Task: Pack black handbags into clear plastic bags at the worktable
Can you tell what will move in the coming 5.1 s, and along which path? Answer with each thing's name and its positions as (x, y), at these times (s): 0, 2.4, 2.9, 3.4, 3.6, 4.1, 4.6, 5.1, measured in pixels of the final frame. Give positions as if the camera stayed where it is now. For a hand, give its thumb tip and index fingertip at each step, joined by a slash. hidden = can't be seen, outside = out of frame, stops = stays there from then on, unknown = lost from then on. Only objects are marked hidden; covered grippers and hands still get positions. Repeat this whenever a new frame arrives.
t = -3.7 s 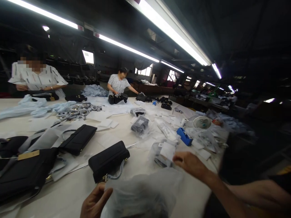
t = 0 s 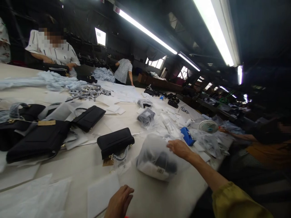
black handbag in clear plastic bag: (157, 158) (163, 175) stops
black handbag in clear plastic bag: hidden hidden outside (140, 210) (144, 204) (144, 203) (134, 208) (129, 213)
left hand: (131, 194)/(134, 193) (109, 183)/(109, 172) (120, 207)/(116, 204) (122, 188)/(119, 190) (122, 175)/(116, 181) (124, 176)/(121, 176) (118, 179)/(118, 181) (118, 183)/(118, 181)

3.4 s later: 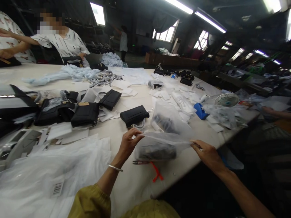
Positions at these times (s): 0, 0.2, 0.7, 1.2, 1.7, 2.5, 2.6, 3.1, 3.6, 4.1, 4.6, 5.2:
black handbag in clear plastic bag: (158, 148) (160, 145) (160, 143) (154, 145) (151, 148) (152, 146) (151, 148) (150, 147) (153, 145) (158, 143) (160, 135) (168, 133)
left hand: (144, 134)/(142, 136) (143, 129)/(139, 133) (145, 128)/(142, 129) (141, 133)/(141, 134) (141, 134)/(140, 134) (142, 134)/(139, 134) (142, 134)/(140, 133) (141, 130)/(140, 130) (143, 125)/(141, 125) (138, 126)/(135, 117) (146, 123)/(146, 126) (156, 112)/(157, 114)
right hand: (191, 144)/(189, 142) (196, 137)/(193, 135) (195, 134)/(197, 131) (148, 124)/(146, 121) (135, 132)/(141, 131) (135, 128)/(140, 120) (136, 132)/(137, 124) (141, 133)/(141, 125) (153, 132)/(153, 130) (185, 133)/(184, 124) (189, 131)/(193, 133) (192, 139)/(197, 142)

